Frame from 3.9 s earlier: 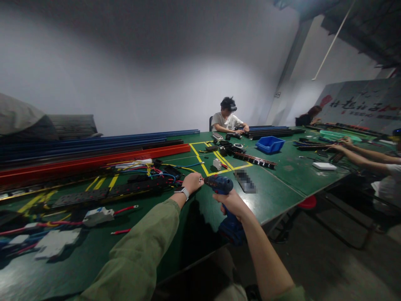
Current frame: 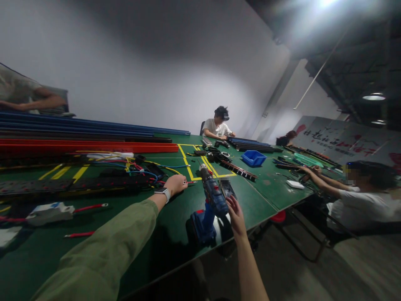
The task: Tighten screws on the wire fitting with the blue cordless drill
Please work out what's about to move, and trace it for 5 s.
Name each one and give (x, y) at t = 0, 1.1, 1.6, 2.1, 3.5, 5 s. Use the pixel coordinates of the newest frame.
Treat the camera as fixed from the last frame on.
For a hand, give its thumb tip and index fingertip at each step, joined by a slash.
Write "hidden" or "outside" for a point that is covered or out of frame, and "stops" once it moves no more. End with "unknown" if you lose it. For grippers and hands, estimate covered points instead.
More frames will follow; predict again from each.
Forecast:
smartphone: (228, 191) (227, 191) (225, 192) (228, 192) (230, 198) (230, 199)
right hand: (227, 204)/(230, 194) (235, 187)/(224, 189) (229, 187)/(219, 190) (238, 185)/(225, 187) (236, 199)/(236, 193) (231, 193)/(239, 188)

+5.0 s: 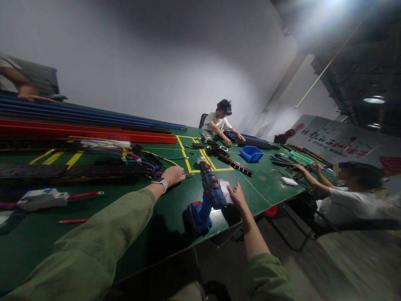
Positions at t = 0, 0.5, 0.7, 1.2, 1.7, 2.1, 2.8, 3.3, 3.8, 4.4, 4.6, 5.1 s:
smartphone: (226, 192) (227, 192) (231, 190) (247, 185) (285, 182) (293, 184) (306, 195) (284, 192) (281, 192) (275, 190) stops
right hand: (228, 186)/(236, 182) (225, 195)/(235, 185) unknown

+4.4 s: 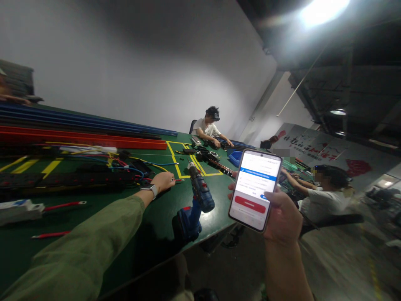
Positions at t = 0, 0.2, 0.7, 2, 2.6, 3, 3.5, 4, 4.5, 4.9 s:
smartphone: (255, 190) (255, 191) (253, 192) (243, 186) (226, 197) (223, 197) (218, 197) stops
right hand: (266, 190)/(252, 166) (266, 192)/(252, 167) (265, 193)/(251, 166) (254, 176)/(240, 167) (232, 185)/(225, 187) unknown

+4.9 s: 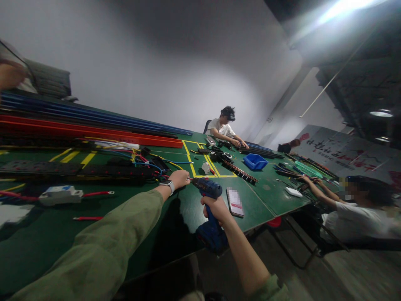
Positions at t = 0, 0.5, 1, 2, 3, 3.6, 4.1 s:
blue cordless drill: (211, 212) (211, 212) (210, 212) (211, 213) (211, 213) (221, 193) (221, 192)
right hand: (203, 201)/(203, 201) (202, 200)/(202, 199) (203, 201)/(202, 198) (203, 201)/(202, 198) (202, 200)/(202, 198) (217, 187)/(217, 184) (230, 211)/(236, 200)

